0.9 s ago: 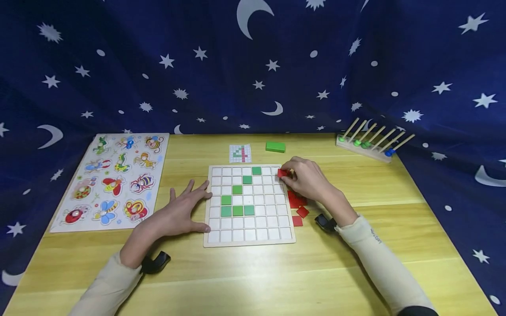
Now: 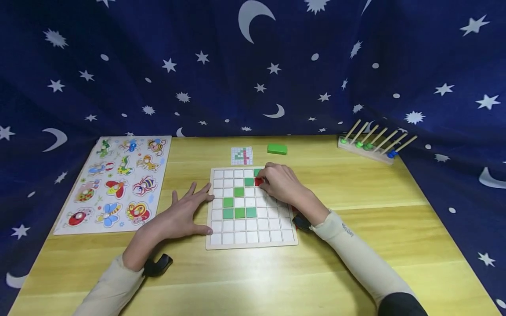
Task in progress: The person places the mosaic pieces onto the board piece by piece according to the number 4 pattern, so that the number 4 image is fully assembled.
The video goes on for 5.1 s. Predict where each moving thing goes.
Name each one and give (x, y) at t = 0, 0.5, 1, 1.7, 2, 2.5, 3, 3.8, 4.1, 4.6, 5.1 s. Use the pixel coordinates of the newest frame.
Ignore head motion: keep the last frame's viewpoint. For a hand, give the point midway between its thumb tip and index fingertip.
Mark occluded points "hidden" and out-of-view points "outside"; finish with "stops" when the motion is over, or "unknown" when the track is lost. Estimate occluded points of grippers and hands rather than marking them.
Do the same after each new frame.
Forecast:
red square mosaic tile: (290, 177) (290, 177) (290, 177) (279, 182) (265, 189) (259, 191) stops
red square mosaic tile: (293, 197) (293, 197) (293, 197) (293, 197) (293, 197) (293, 197) (293, 197) (294, 191) (293, 190) (268, 199) (260, 201)
right hand: (264, 183) (278, 180) (299, 180) (285, 183) (271, 190) (265, 193) (294, 191) (299, 194) (298, 192) (273, 202) (266, 203)

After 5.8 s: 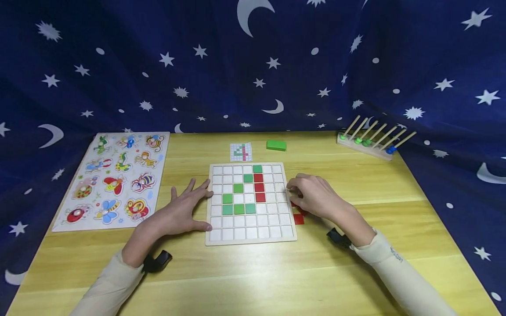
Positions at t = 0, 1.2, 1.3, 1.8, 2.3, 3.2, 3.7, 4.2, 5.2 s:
red square mosaic tile: (293, 204) (280, 197) (274, 199) (261, 208) stops
red square mosaic tile: (305, 198) (305, 198) (305, 198) (305, 198) (305, 197) (305, 195) (305, 195) (285, 203) (262, 221)
right hand: (295, 196) (284, 200) (279, 203) (265, 211) (273, 208) (312, 199) (311, 199) (291, 205) (268, 224)

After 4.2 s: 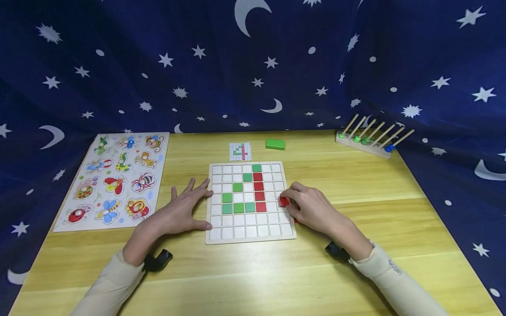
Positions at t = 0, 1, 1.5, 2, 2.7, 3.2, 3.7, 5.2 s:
red square mosaic tile: (284, 202) (262, 219) stops
red square mosaic tile: (304, 208) (304, 208) (303, 208) (303, 209) (305, 205) (285, 219) (263, 229) (263, 230)
right hand: (290, 204) (267, 222) (282, 218) (309, 212) (308, 209) (286, 223) (267, 233) (306, 218)

